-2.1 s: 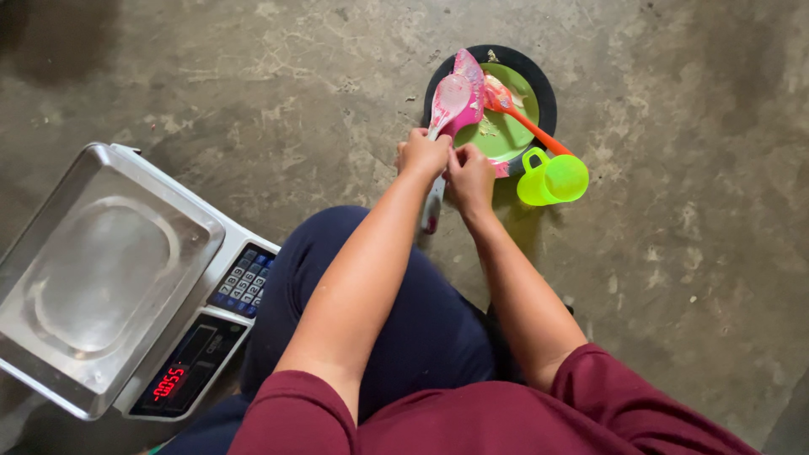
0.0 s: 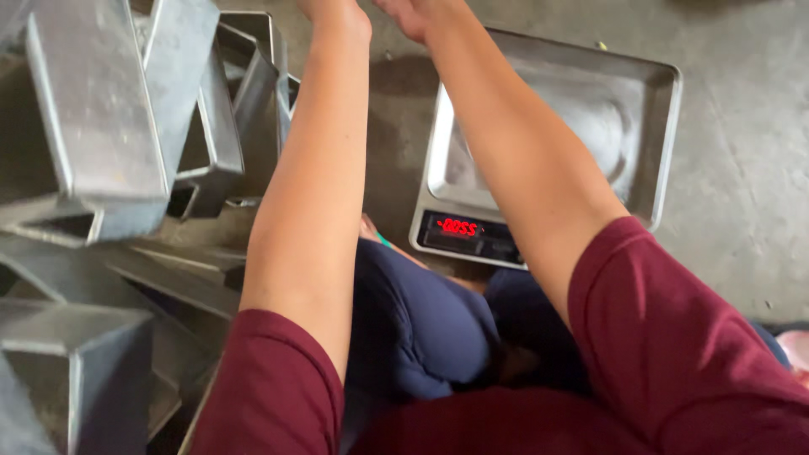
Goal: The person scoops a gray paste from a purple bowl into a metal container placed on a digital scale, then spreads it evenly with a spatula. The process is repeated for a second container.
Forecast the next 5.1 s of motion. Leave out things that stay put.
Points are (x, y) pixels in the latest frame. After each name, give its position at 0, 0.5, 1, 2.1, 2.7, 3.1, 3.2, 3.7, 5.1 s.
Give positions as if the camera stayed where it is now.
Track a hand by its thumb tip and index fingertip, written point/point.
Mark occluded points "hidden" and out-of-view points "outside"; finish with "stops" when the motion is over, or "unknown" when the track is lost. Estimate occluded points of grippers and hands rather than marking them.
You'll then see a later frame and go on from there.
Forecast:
purple bowl of gray paste: hidden outside outside outside (793, 191) outside outside (793, 228) (793, 228)

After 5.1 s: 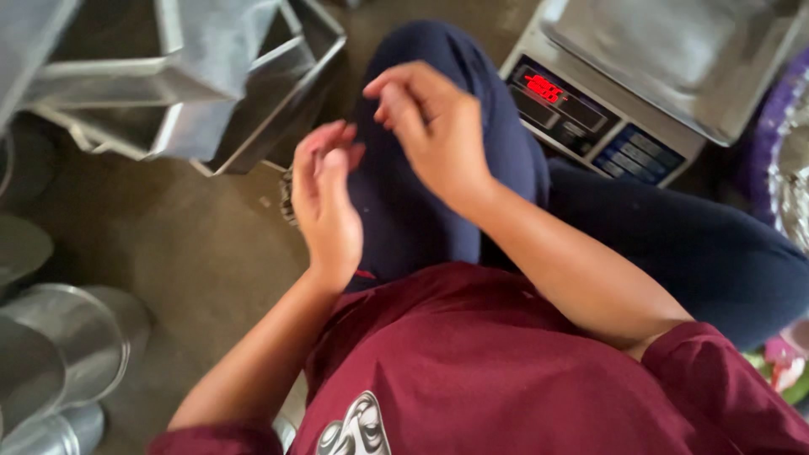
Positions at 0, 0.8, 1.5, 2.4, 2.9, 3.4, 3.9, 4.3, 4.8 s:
digital scale: (651, 76) (651, 76) (651, 76) (651, 76) (651, 76) (651, 76) (651, 76) (651, 76) (633, 90)
checkered cloth: (288, 196) (316, 196) (608, 158) (555, 102) (462, 35) stops
left hand: (337, 156)/(341, 131) (286, 185)/(301, 183) (654, 148)/(639, 141) (580, 67)/(574, 72) outside outside outside (755, 318)/(787, 259) (536, 44)/(502, 54)
right hand: (390, 90)/(377, 92) (291, 201)/(279, 163) (666, 137)/(652, 132) (590, 121)/(592, 83) (564, 43)/(577, 17) (660, 110)/(668, 95) (691, 110)/(701, 95) (725, 142)/(734, 132) (655, 197)/(651, 199)

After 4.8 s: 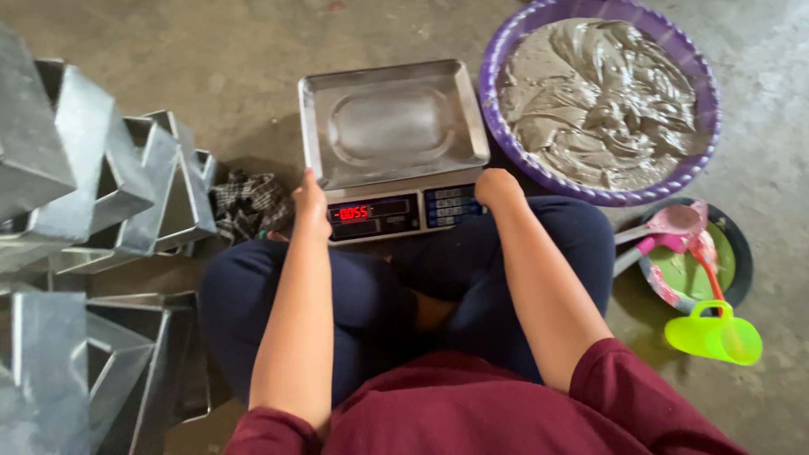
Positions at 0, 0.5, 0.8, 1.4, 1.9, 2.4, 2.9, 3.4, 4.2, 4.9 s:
greased square metal pan: outside outside outside outside outside outside outside outside (408, 113) (410, 103)
left hand: (310, 169)/(301, 186) (312, 171)/(309, 194) (312, 172)/(303, 190) (326, 176)/(297, 180) (347, 182)/(308, 175) (225, 324)/(153, 313) outside outside (353, 149)/(351, 145) (455, 226)/(457, 225)
right hand: (483, 191)/(484, 194) (482, 193)/(485, 198) (511, 158)/(506, 156) (491, 158)/(484, 153) (440, 177)/(433, 175) (283, 168)/(272, 163) outside (329, 112)/(262, 130) (494, 121)/(480, 132) (574, 117)/(534, 122)

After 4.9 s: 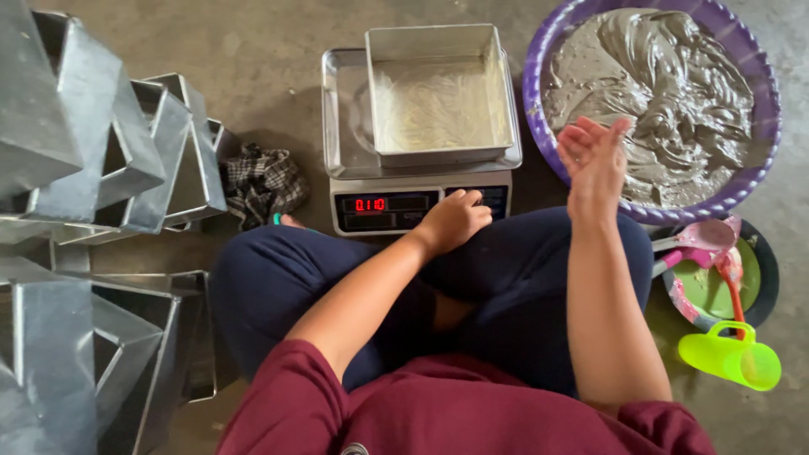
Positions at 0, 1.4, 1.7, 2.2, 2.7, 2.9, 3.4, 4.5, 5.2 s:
light pink spoon: (702, 236) (702, 236) (702, 236) (710, 225) (806, 208) (731, 146) (648, 147) (601, 75) (499, 52)
left hand: (478, 222)/(480, 221) (654, 194)/(657, 182) (734, 230)/(738, 219) (729, 245)/(737, 232) (697, 222)/(705, 213) (651, 196)/(659, 188) (532, 173)/(534, 169) (494, 171)/(496, 167) (427, 148)/(428, 141)
right hand: (627, 121)/(578, 120) (687, 194)/(674, 184) (668, 226)/(664, 211) (659, 231)/(653, 223) (713, 229)/(718, 222) (705, 213)/(697, 199) (697, 171)/(680, 165) (612, 117)/(605, 117) (520, 110)/(521, 95)

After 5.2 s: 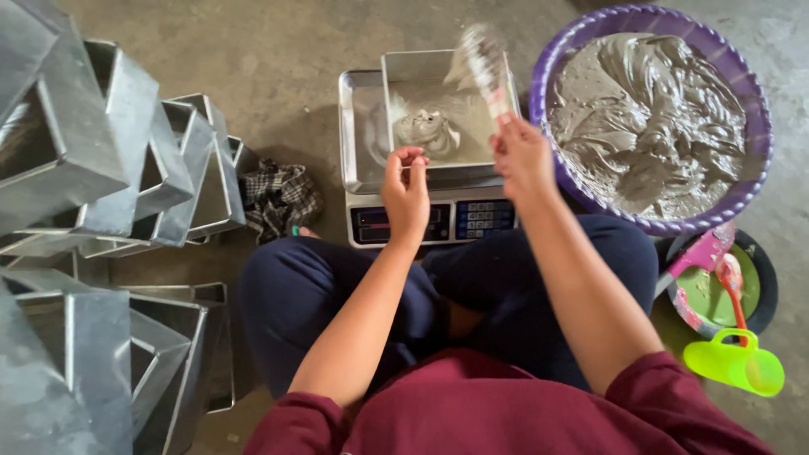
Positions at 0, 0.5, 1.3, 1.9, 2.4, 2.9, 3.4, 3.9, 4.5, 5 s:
light pink spoon: (485, 70) (647, 181) (618, 186) (566, 46) (527, 43) (652, 184) (598, 174) (504, 78) (691, 111) (633, 190)
left hand: (419, 160)/(420, 153) (513, 185)/(515, 183) (497, 189)/(498, 186) (460, 182)/(462, 177) (456, 182)/(458, 177) (512, 193)/(514, 190) (509, 198)/(512, 196) (463, 181)/(465, 177) (486, 183)/(487, 180) (496, 189)/(498, 187)
right hand: (507, 124)/(507, 110) (690, 220)/(676, 204) (648, 205)/(651, 200) (567, 126)/(571, 101) (540, 110)/(531, 108) (710, 218)/(694, 209) (621, 197)/(622, 195) (529, 135)/(534, 111) (684, 176)/(687, 158) (681, 202)/(667, 202)

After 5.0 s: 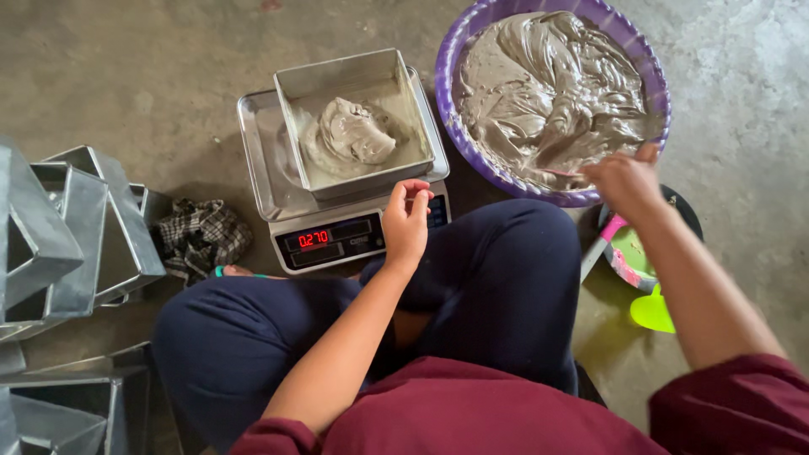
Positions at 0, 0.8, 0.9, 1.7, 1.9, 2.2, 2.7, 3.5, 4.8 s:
light pink spoon: (559, 167) (510, 90) (491, 52) (538, 23) (597, 119) (566, 162) (503, 138) (383, 101) (520, 147)
left hand: (425, 191)/(427, 189) (413, 200)/(415, 197) (404, 201)/(406, 197) (279, 192)/(281, 185) (256, 192)/(257, 185) (258, 194)/(258, 186) (274, 195)/(275, 188) (271, 203)/(269, 196) (282, 201)/(282, 195)
right hand: (608, 168)/(596, 171) (523, 125)/(518, 125) (502, 115)/(498, 104) (533, 81)/(536, 55) (606, 169)/(599, 148) (607, 194)/(595, 182) (528, 147)/(524, 140) (406, 130)/(403, 122) (559, 161)/(546, 150)

